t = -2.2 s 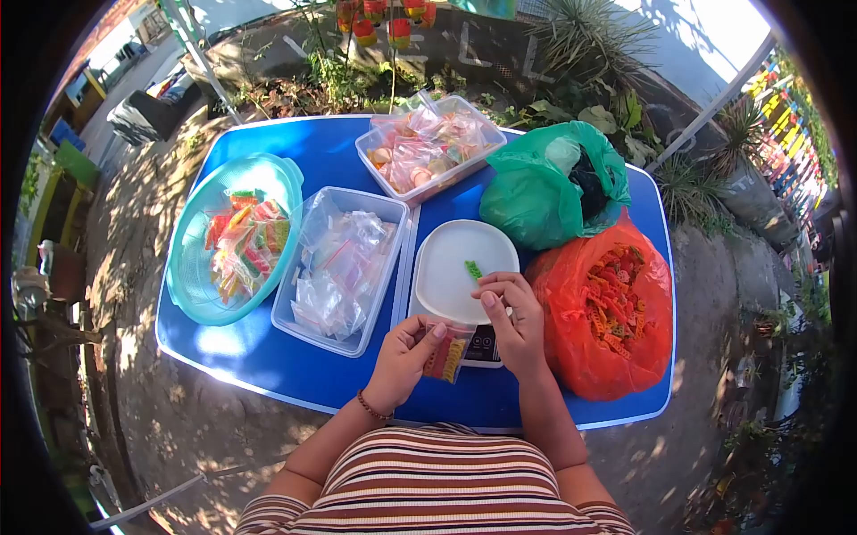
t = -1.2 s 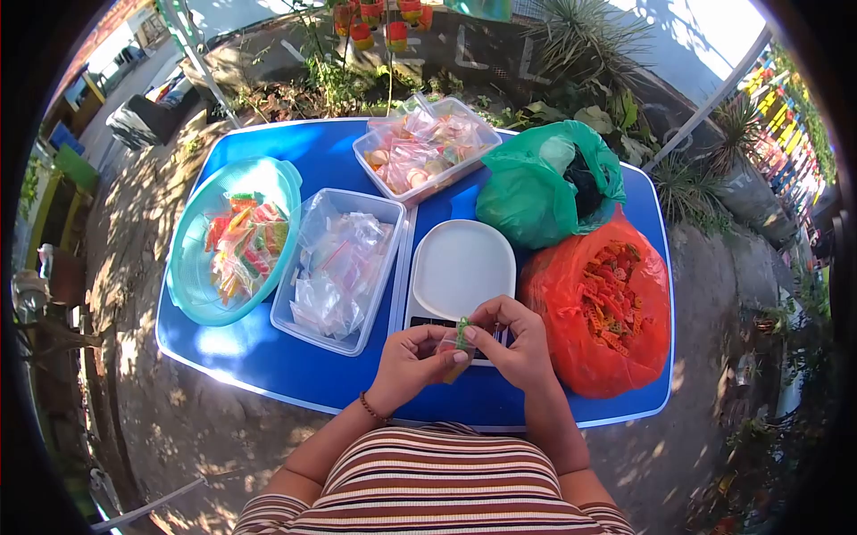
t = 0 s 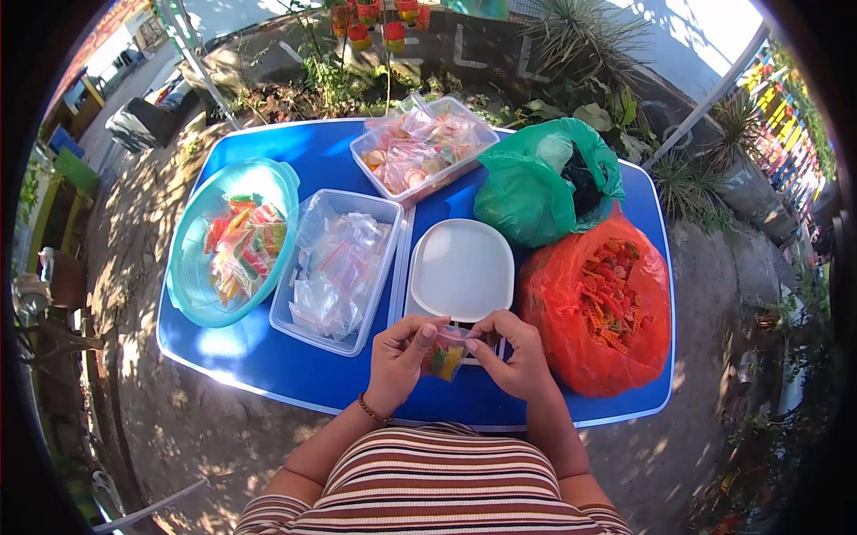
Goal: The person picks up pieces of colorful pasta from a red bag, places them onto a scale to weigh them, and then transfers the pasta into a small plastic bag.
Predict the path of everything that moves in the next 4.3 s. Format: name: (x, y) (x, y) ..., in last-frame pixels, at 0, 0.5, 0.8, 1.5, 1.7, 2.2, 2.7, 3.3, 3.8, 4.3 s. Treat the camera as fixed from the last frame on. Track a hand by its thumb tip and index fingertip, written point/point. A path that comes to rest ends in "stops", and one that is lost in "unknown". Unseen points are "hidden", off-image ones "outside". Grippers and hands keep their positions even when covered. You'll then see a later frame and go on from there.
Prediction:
small clear zip bag with pasta: (446, 353) (465, 343) (457, 348) (461, 349) (467, 349) (475, 348) (370, 317) hidden hidden hidden
left hand: (433, 328)/(446, 322) (439, 338)/(440, 335) (442, 343)/(442, 337) (449, 350)/(448, 341) (460, 359)/(453, 354) (459, 357)/(462, 339) (361, 340)/(358, 308) (260, 308)/(236, 279) (430, 347)/(439, 315) (570, 364)/(599, 337)
right hand: (472, 346)/(475, 338) (481, 337)/(488, 332) (470, 344)/(475, 339) (470, 349)/(474, 347) (472, 349)/(473, 344) (480, 352)/(481, 337) (396, 329)/(374, 309) (268, 302)/(248, 271) (459, 335)/(455, 312) (619, 337)/(622, 322)

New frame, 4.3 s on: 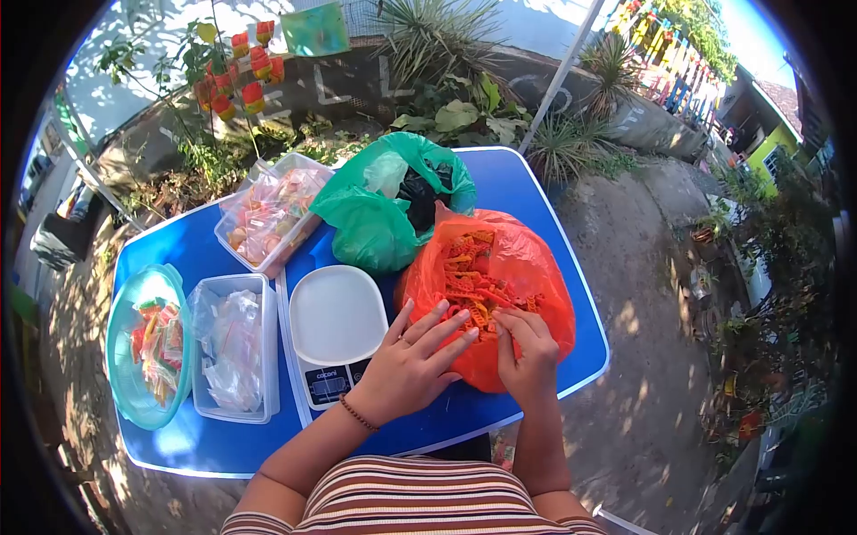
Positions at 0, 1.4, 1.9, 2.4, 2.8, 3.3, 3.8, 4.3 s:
yellow pasta piece: hidden hidden (442, 305) (327, 312) (321, 329) stops
orange pasta piece: hidden hidden hidden (326, 321) (343, 310) (338, 322) stops
left hand: (456, 372)/(473, 338) (424, 388)/(434, 369) (369, 379)/(369, 357) (327, 390)/(321, 367) (328, 391)/(321, 370) (327, 388)/(320, 366) (434, 389)/(449, 353) (431, 394)/(445, 353)
right hand: (500, 329)/(497, 314) (471, 310)/(481, 297) (450, 318)/(454, 310) (330, 342)/(323, 331) (349, 334)/(339, 321) (364, 339)/(358, 325) (486, 323)/(485, 310) (503, 317)/(505, 307)

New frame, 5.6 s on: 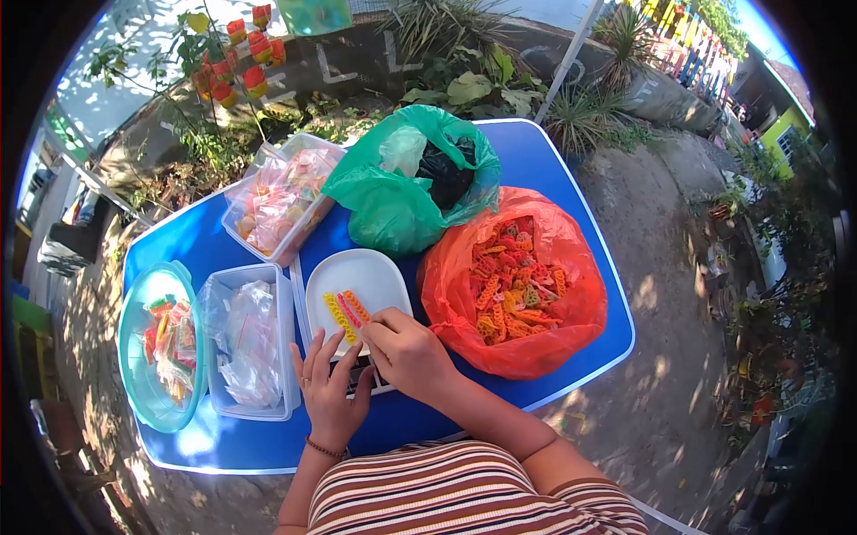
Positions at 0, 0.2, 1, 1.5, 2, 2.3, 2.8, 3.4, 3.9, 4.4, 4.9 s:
left hand: (366, 371)/(358, 348) (389, 374)/(388, 350) (455, 339)/(460, 338) (450, 337)/(455, 338) (450, 341)/(454, 337) (451, 338)/(453, 335) (452, 335)/(452, 332) (491, 294)/(471, 242) (465, 299)/(457, 248) (515, 360)/(524, 320) (504, 372)/(506, 356)
right hand: (371, 342)/(368, 330) (421, 331)/(418, 321) (513, 244)/(512, 237) (501, 285)/(498, 270) (529, 285)/(529, 278) (505, 276)/(504, 253) (544, 299)/(546, 290) (561, 228)/(557, 189) (555, 256)/(559, 237) (562, 341)/(578, 284) (576, 299)/(582, 275)

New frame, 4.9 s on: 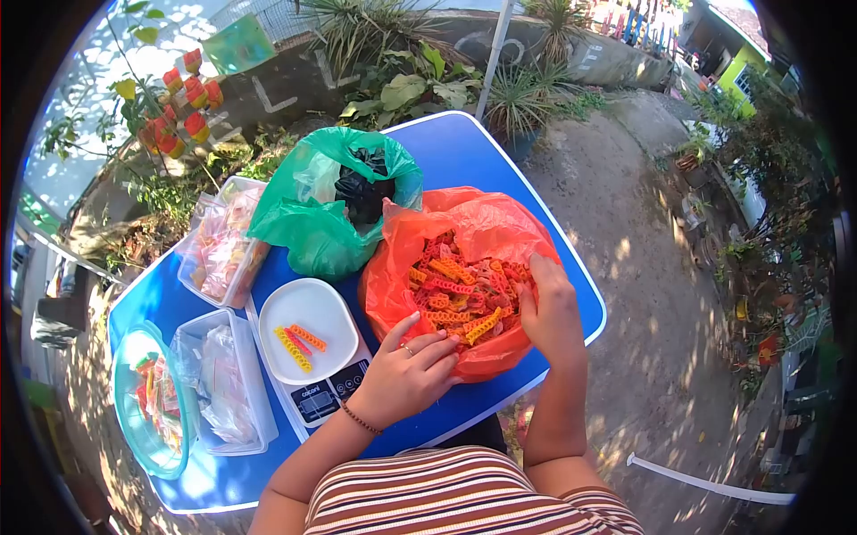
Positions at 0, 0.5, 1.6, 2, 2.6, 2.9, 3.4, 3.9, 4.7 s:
white pasta piece: hidden hidden hidden hidden (477, 294) (359, 354) (296, 327) stops
left hand: (454, 378)/(451, 361) (455, 390)/(448, 373) (440, 384)/(442, 359) (442, 384)/(444, 359) (427, 384)/(427, 364) (356, 389)/(347, 370) (297, 404)/(284, 388) (313, 409)/(304, 395) (232, 411)/(230, 397)
right hand: (519, 290)/(520, 263) (505, 301)/(511, 294) (507, 286)/(491, 277) (530, 275)/(530, 270) (481, 291)/(479, 276) (363, 351)/(357, 339) (317, 333)/(307, 320) (324, 372)/(316, 363) (255, 413)/(238, 407)

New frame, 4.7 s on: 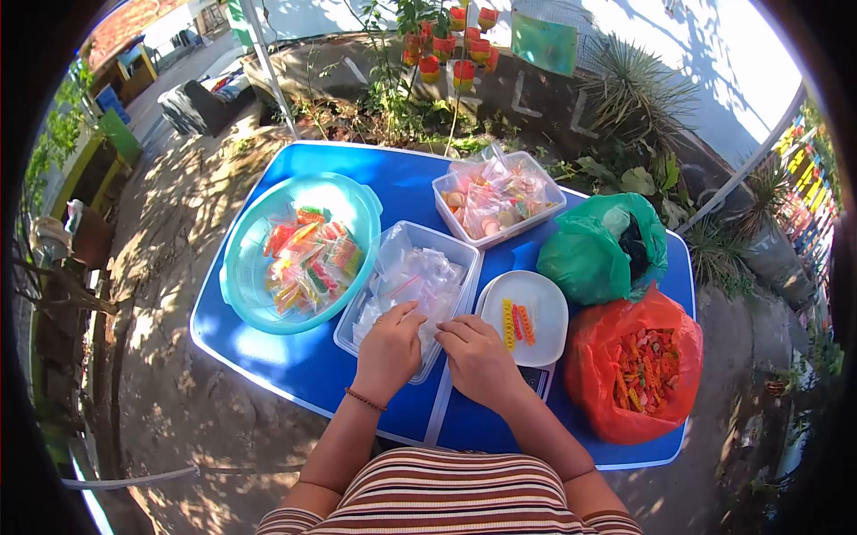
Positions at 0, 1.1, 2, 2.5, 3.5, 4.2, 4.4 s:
yellow pasta piece: (509, 325) (509, 325) (509, 325) (509, 325) (508, 333) (533, 362) (532, 360)
small clear zip bag: hidden (513, 328) (509, 347) (515, 368) (492, 382) (506, 388) (507, 390)
left hand: (415, 330)/(423, 318) (507, 335)/(500, 310) (502, 325)/(510, 329) (513, 366)/(507, 357) (500, 371)/(496, 365) (515, 388)/(512, 375) (516, 391)/(515, 381)
right hand: (450, 351)/(438, 334) (524, 346)/(520, 331) (509, 392)/(509, 387) (530, 374)/(536, 360) (519, 351)/(526, 338) (527, 365)/(527, 356) (537, 356)/(540, 346)

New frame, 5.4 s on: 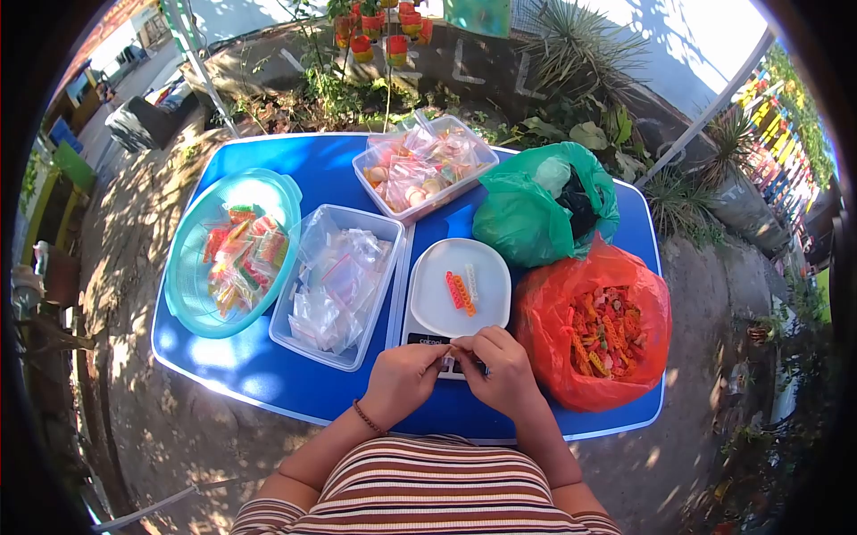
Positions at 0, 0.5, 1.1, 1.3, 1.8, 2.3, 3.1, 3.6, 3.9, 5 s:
yellow pasta piece: (449, 358) (450, 366) (451, 377) (448, 383) (451, 382) (454, 381) (458, 391) (470, 362) (469, 363) (463, 365)
small clear zip bag: (447, 361) (447, 374) (451, 374) (450, 374) (461, 357) (451, 371) (450, 382) (459, 356) (458, 356) (453, 361)
left hand: (440, 362)/(448, 348) (453, 348)/(464, 347) (457, 357)/(464, 357) (458, 358)/(463, 357) (461, 362)/(463, 352) (462, 364)/(464, 354) (462, 362)/(461, 360) (469, 365)/(473, 351) (463, 365)/(465, 355) (456, 353)/(461, 345)
right hand: (459, 353)/(458, 347) (464, 365)/(470, 355) (467, 373)/(480, 357) (470, 376)/(478, 362) (471, 366)/(472, 361) (479, 356)/(480, 355) (475, 358)/(479, 356) (477, 357)/(481, 352) (474, 361)/(480, 360) (477, 356)/(477, 353)

